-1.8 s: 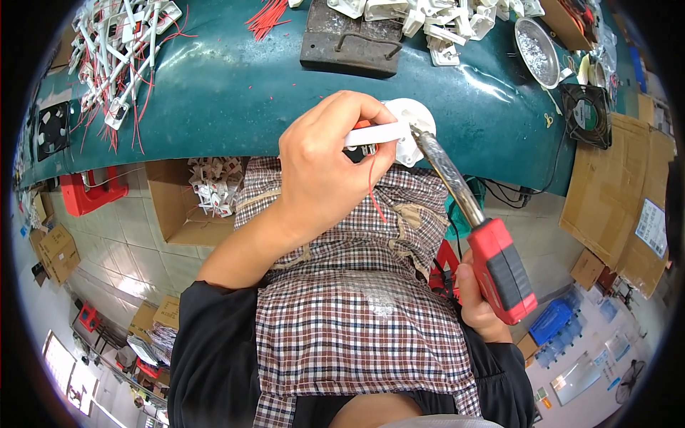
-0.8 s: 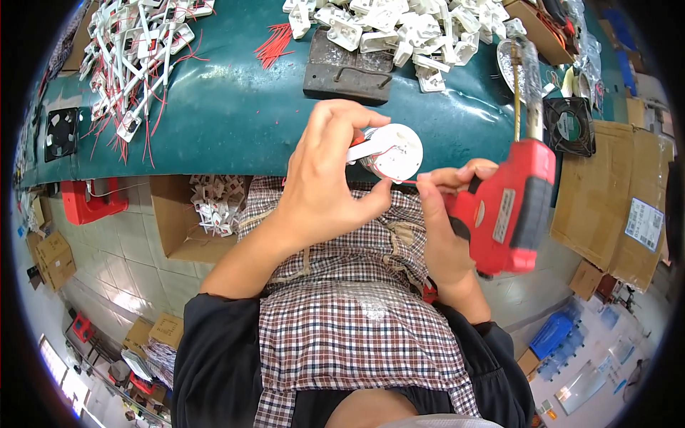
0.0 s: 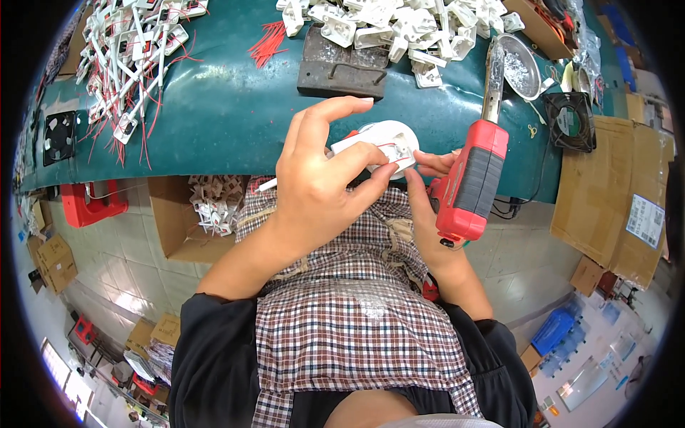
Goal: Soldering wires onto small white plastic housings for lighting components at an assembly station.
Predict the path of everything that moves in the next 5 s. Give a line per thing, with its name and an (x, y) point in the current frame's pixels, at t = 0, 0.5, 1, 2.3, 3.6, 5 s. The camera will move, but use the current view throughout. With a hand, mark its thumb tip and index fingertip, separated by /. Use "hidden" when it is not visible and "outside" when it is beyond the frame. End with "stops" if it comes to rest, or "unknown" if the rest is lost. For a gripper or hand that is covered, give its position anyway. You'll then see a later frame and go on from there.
red soldering gun: (473, 171) (473, 174) (529, 258) (498, 265) (562, 239) (472, 178)
white lamp arm with red wires: (351, 144) (355, 146) (353, 144) (357, 148) (358, 146) (181, 178)
small white plastic housing: (396, 154) (398, 155) (394, 154) (396, 158) (396, 157) (210, 184)
left hand: (378, 165)/(376, 156) (381, 168)/(376, 160) (377, 167)/(371, 166) (380, 170)/(380, 164) (383, 172)/(380, 166) (198, 196)/(187, 191)
right hand: (402, 174)/(448, 151) (410, 177)/(448, 157) (477, 273)/(494, 236) (468, 278)/(477, 265) (517, 242)/(523, 226) (408, 183)/(445, 155)

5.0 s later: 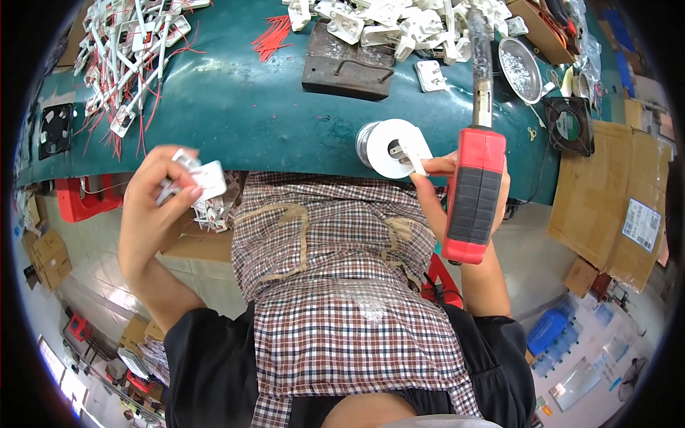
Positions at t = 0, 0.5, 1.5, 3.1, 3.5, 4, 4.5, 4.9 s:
red soldering gun: (476, 180) (387, 156) (444, 156) (501, 166) (484, 163) (517, 234) (494, 274) (480, 261)
small white plastic housing: (413, 156) (408, 157) (397, 158) (405, 162) stops
white lamp arm with red wires: hidden hidden outside (355, 137) (354, 165) (358, 158) (364, 162) (365, 157)
left hand: (197, 192)/(186, 186) (159, 145)/(154, 148) outside (392, 179)/(377, 144) (386, 173)/(371, 147) (376, 156)/(366, 138) (377, 152)/(368, 142) (375, 150)/(368, 139)
right hand: (412, 183)/(451, 156) (394, 169)/(417, 144) (385, 177)/(438, 141) (412, 174)/(447, 143) (400, 177)/(424, 149) (458, 249)/(483, 208) (448, 284)/(460, 269) (438, 280)/(451, 259)

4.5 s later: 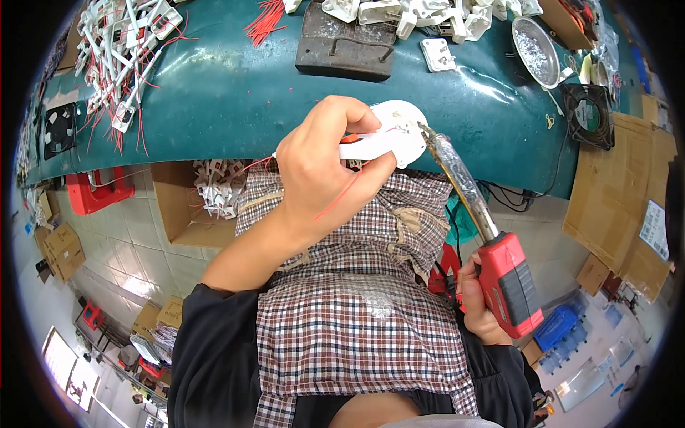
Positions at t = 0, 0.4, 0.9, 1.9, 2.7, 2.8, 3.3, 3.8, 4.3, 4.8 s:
red soldering gun: (505, 273) (491, 257) (488, 253) (491, 251) (493, 253) (492, 251) (515, 264) (530, 255) (523, 221) (500, 168)
white lamp arm with red wires: (364, 148) (366, 142) (367, 137) (372, 137) (375, 136) (374, 137) (372, 136) (376, 133) (372, 128) (365, 112)
left hand: (379, 137)/(368, 126) (377, 135)/(368, 123) (379, 132)/(369, 122) (382, 134)/(372, 121) (382, 134)/(375, 121) (382, 134)/(375, 121) (381, 134)/(374, 121) (382, 132)/(372, 117) (385, 146)/(376, 100) (383, 145)/(394, 137)
right hand: (456, 281)/(469, 266) (446, 276)/(460, 254) (444, 270)/(453, 259) (447, 271)/(452, 258) (448, 272)/(453, 258) (446, 269)/(452, 256) (462, 272)/(471, 268) (427, 243)/(477, 214) (411, 189)/(466, 164) (416, 164)/(429, 150)

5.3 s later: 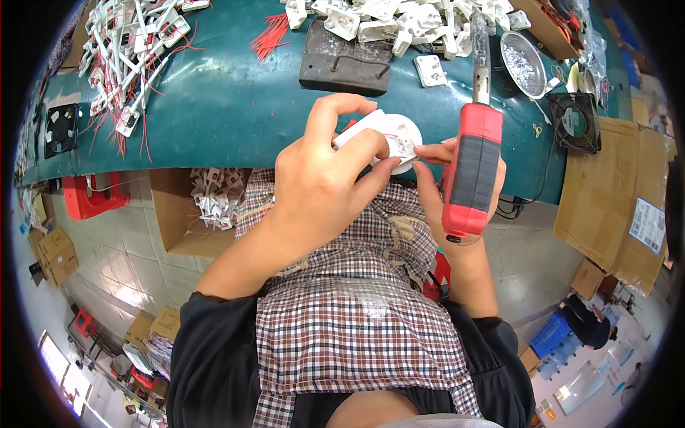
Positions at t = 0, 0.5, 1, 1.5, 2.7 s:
red soldering gun: (472, 160) (502, 178) (536, 271) (502, 262) (510, 256)
white lamp arm with red wires: (355, 129) (360, 136) (358, 137) (359, 138) (362, 142)
right hand: (407, 169)/(447, 144) (435, 184)/(459, 159) (492, 285)/(509, 247) (464, 276)/(471, 264) (480, 266)/(488, 258)

